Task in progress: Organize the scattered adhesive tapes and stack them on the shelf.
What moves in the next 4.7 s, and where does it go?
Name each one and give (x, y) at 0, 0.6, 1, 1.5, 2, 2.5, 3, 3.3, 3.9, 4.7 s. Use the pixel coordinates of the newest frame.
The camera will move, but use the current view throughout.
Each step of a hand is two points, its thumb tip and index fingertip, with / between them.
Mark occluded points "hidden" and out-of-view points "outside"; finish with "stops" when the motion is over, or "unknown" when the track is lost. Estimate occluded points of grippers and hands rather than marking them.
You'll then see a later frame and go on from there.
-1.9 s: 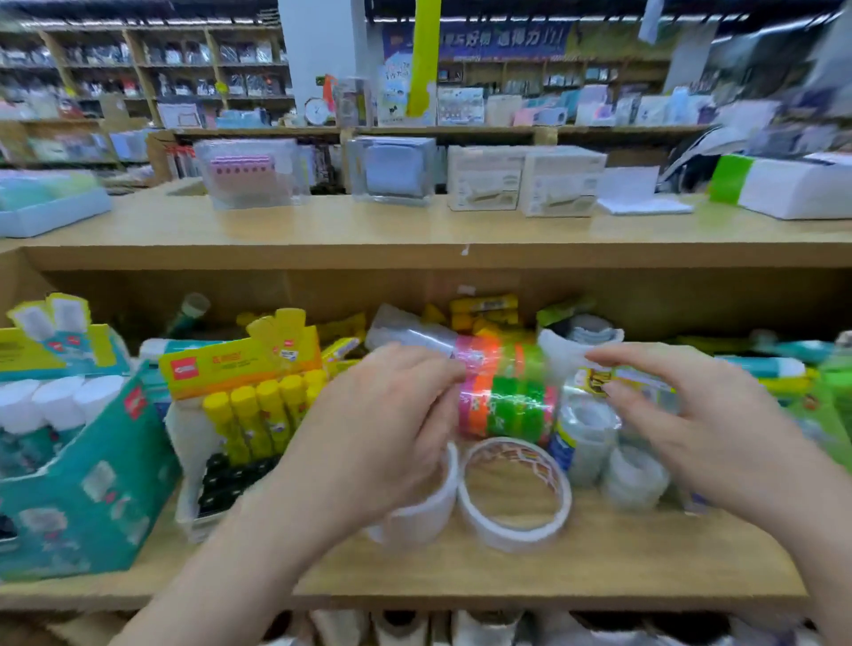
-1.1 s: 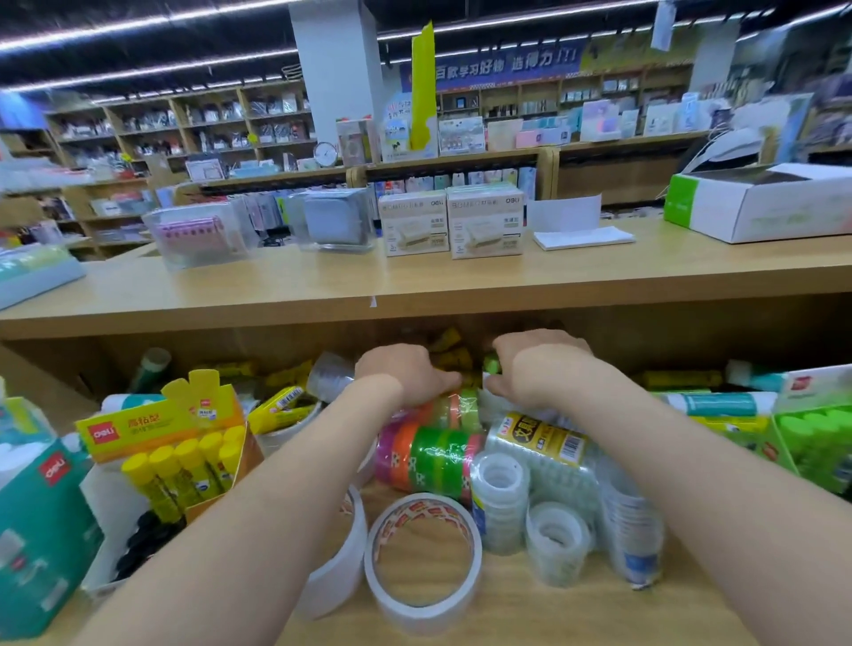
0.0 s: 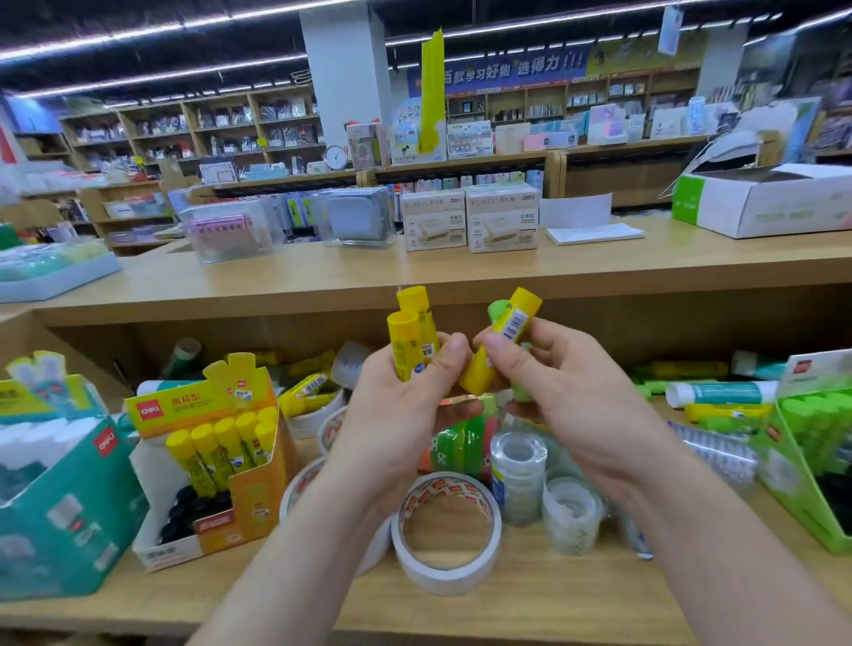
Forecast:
yellow glue stick: (501, 340) (470, 421) (308, 508) (222, 453) (160, 465) (161, 472) (154, 469) (157, 466) (157, 466) hidden
yellow glue stick: (406, 345) (346, 411) (157, 507) (90, 548) (120, 567) (122, 572) (100, 575) outside (149, 531) outside
yellow glue stick: (419, 317) (374, 387) (198, 476) (158, 511) (132, 534) (132, 540) (112, 541) outside (177, 504) outside
green glue stick: (507, 333) (452, 384) (266, 526) (110, 645) outside outside outside (44, 555) (269, 479) outside
left hand: (468, 339)/(479, 357) (417, 390)/(426, 431) (234, 493)/(254, 484) (127, 549)/(128, 528) (134, 566)/(146, 523) (136, 566)/(146, 508) (118, 562)/(127, 511) outside/(32, 501) (201, 536)/(237, 502) (803, 560)/(823, 525)
right hand: (484, 334)/(468, 344) (441, 448)/(432, 452) (260, 579)/(239, 567) (218, 440)/(180, 464) (156, 470)/(145, 433) (167, 461)/(155, 456) (162, 456)/(135, 431) (9, 550)/(59, 508) (272, 469)/(301, 413) outside

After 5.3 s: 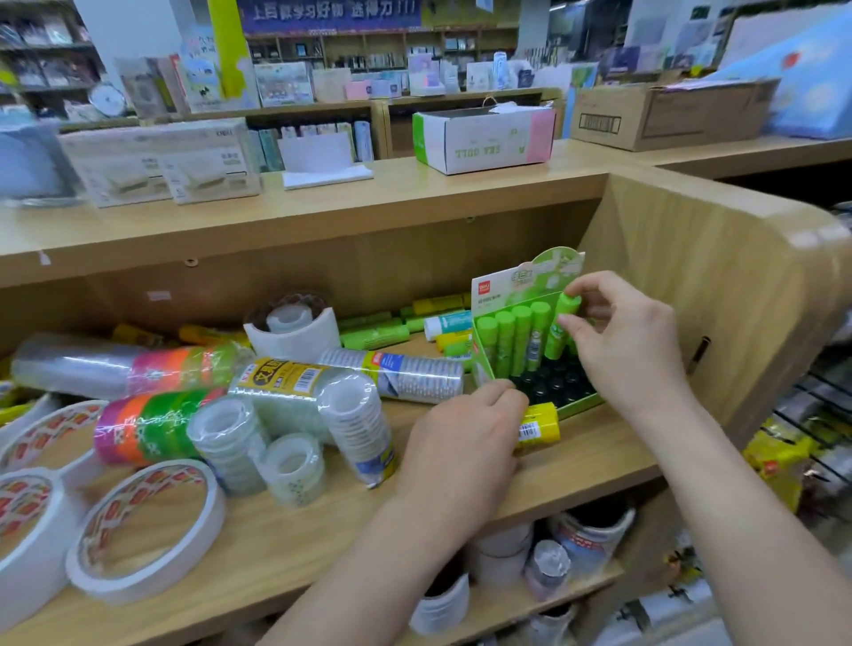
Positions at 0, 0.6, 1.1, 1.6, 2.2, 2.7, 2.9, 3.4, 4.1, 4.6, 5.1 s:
yellow glue stick: (537, 428) (525, 421) (517, 397) (492, 378) (447, 356) (312, 362) (203, 389) outside outside outside outside
yellow glue stick: (541, 414) (532, 408) (531, 379) (521, 359) (508, 355) (378, 315) (285, 307) outside outside outside outside
green glue stick: (562, 325) (554, 338) (586, 332) (554, 326) stops
left hand: (499, 463)/(512, 415) (502, 435)/(515, 392) (531, 401)/(524, 392) (549, 381)/(546, 396) (479, 341)/(497, 340) (352, 341)/(352, 313) (252, 360)/(270, 329) outside outside outside outside
right hand: (560, 317)/(561, 295) (558, 318)/(553, 309) (570, 327)/(554, 292) (511, 377)/(503, 357) (492, 310)/(450, 314) (362, 279)/(425, 123) (276, 302)/(298, 264) outside outside outside outside

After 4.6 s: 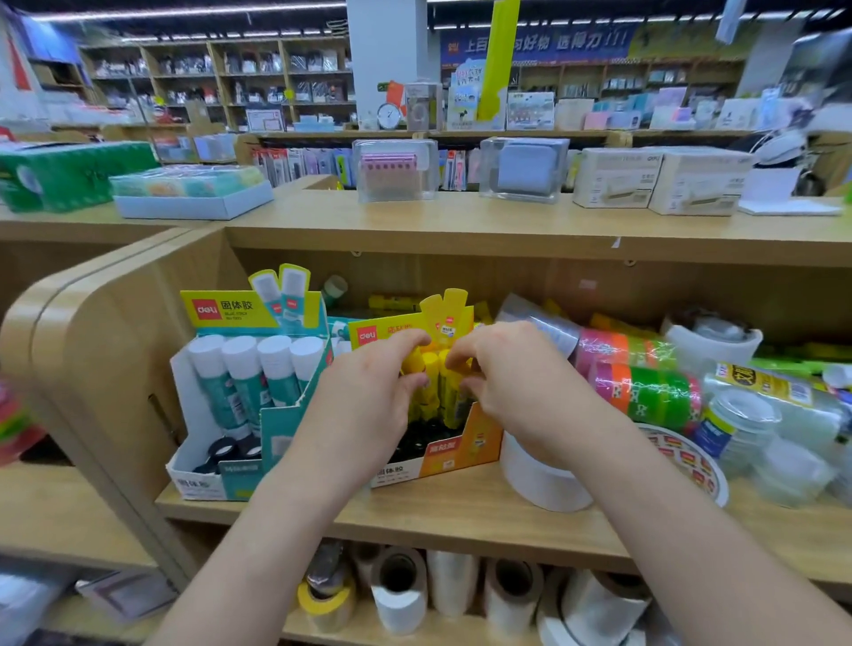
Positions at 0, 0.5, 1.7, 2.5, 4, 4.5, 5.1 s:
yellow glue stick: (415, 380) (427, 385) (434, 393) (461, 382) hidden hidden hidden
yellow glue stick: (455, 389) (454, 390) (455, 392) (480, 363) hidden hidden hidden
yellow glue stick: hidden hidden hidden hidden hidden (748, 330) outside
green glue stick: hidden hidden hidden hidden (802, 363) (770, 367) outside
left hand: (426, 366)/(435, 325) (441, 375)/(443, 338) (432, 389)/(430, 365) (460, 391)/(466, 365) (664, 325)/(633, 326) (753, 326)/(765, 313) outside
right hand: (458, 370)/(444, 360) (445, 364)/(440, 360) (448, 362)/(443, 359) (488, 377)/(466, 349) outside/(801, 337) (799, 373)/(767, 358) outside

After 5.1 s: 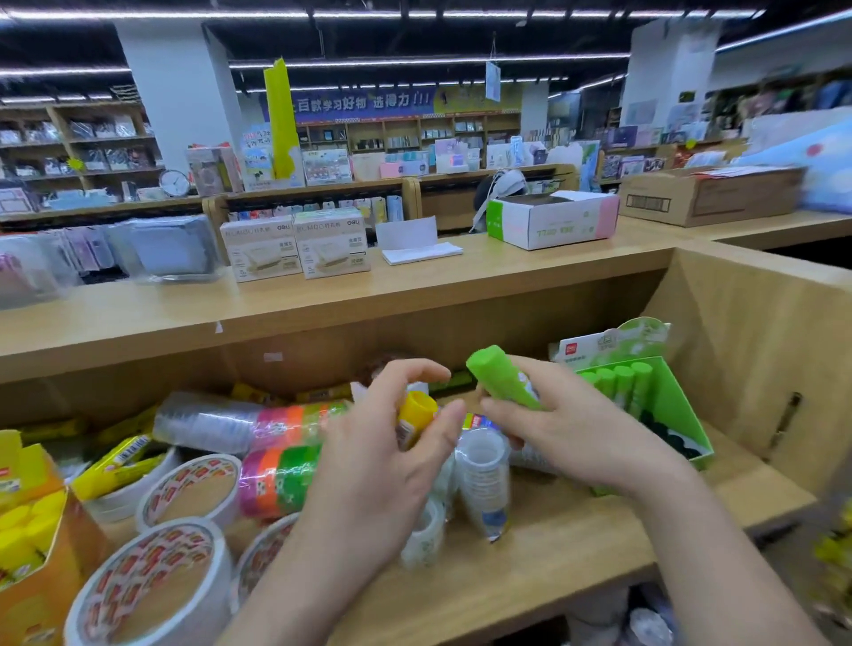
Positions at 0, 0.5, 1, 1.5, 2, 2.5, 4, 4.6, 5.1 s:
yellow glue stick: (414, 417) (495, 401) (549, 445) (630, 487) (625, 438) (622, 432) (636, 459) (660, 427) (680, 421)
green glue stick: (513, 380) (617, 432) (705, 467) (742, 404) (667, 387) (657, 390) (718, 372) stops
green glue stick: (493, 376) (569, 414) (617, 472) (686, 502) (658, 453) (665, 449) (683, 402) (711, 379) (711, 379)
left hand: (471, 398)/(461, 377) (555, 379)/(552, 376) (635, 425)/(611, 393) (702, 487)/(676, 449) (661, 430)/(642, 417) (672, 427)/(645, 416) (658, 452)/(652, 449) (619, 353)/(660, 396) (629, 461)/(622, 447)
right hand: (477, 399)/(489, 414) (566, 428)/(542, 431) (707, 423)/(647, 445) (730, 392)/(748, 360) (658, 379)/(660, 354) (662, 379)/(649, 359) (673, 394)/(672, 368) (708, 387)/(676, 369) (690, 427)/(682, 412)

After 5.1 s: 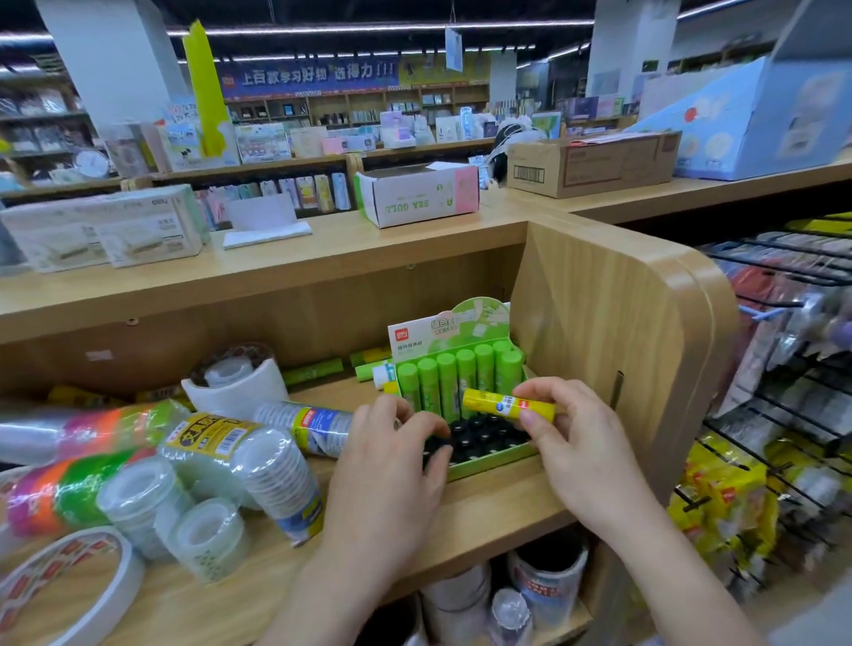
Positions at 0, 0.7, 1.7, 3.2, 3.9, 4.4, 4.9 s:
yellow glue stick: (509, 405) (500, 382) (503, 396) (572, 465) (537, 415) (369, 444) outside
yellow glue stick: (371, 356) (371, 356) (393, 350) (457, 397) (481, 453) (233, 539) outside
green glue stick: hidden hidden hidden (548, 442) (539, 397) (410, 491) outside
green glue stick display box: (463, 389) (483, 394) (481, 385) stops
left hand: (454, 449)/(449, 435) (423, 405)/(443, 390) (367, 356)/(362, 350) (441, 386)/(450, 378) (539, 454)/(513, 440) (339, 511)/(334, 475) outside
right hand: (520, 410)/(509, 396) (509, 393)/(525, 359) (513, 385)/(516, 358) (539, 398)/(528, 387) (556, 359)/(557, 344) (378, 418)/(387, 424) outside

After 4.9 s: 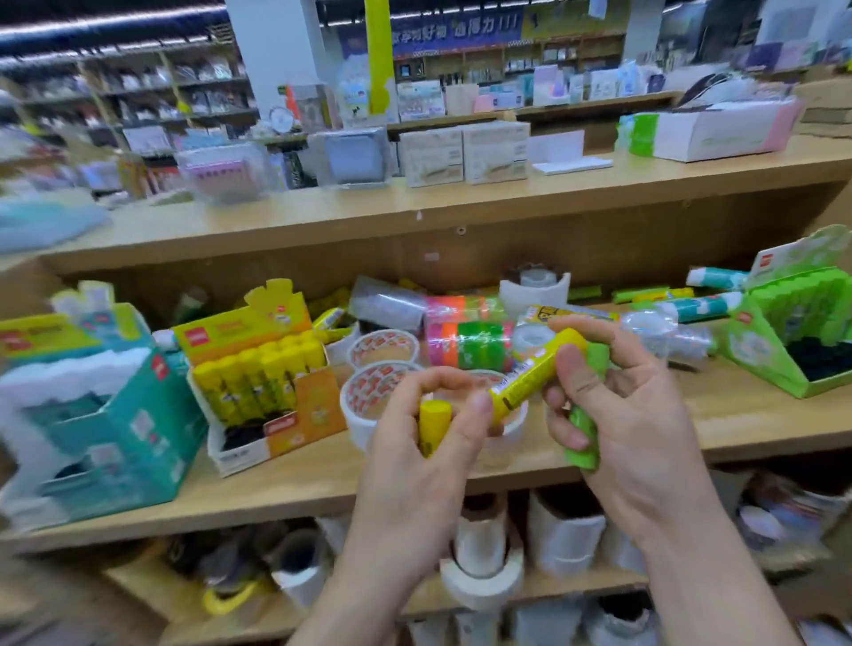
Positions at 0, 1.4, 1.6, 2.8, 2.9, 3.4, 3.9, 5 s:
yellow glue stick: (535, 374) (338, 370) (321, 363) (224, 398) (225, 399) (244, 393) stops
yellow glue stick: (434, 425) (254, 388) (257, 386) hidden hidden (230, 399) stops
green glue stick: (587, 406) (399, 359) (384, 349) hidden hidden (250, 343) (268, 340) (170, 349)
left hand: (484, 398)/(481, 381) (256, 374)/(250, 352) (256, 380)/(251, 361) (205, 415)/(185, 349) (208, 407)/(189, 346) (235, 390)/(224, 367) (235, 396)/(224, 392) (131, 321)/(151, 320)
right hand: (556, 356)/(546, 333) (347, 350)/(362, 328) (329, 344)/(345, 321) (213, 378)/(194, 362) (212, 377)/(193, 361) (231, 358)/(218, 350) (257, 356)/(228, 360) (252, 339)/(230, 339)

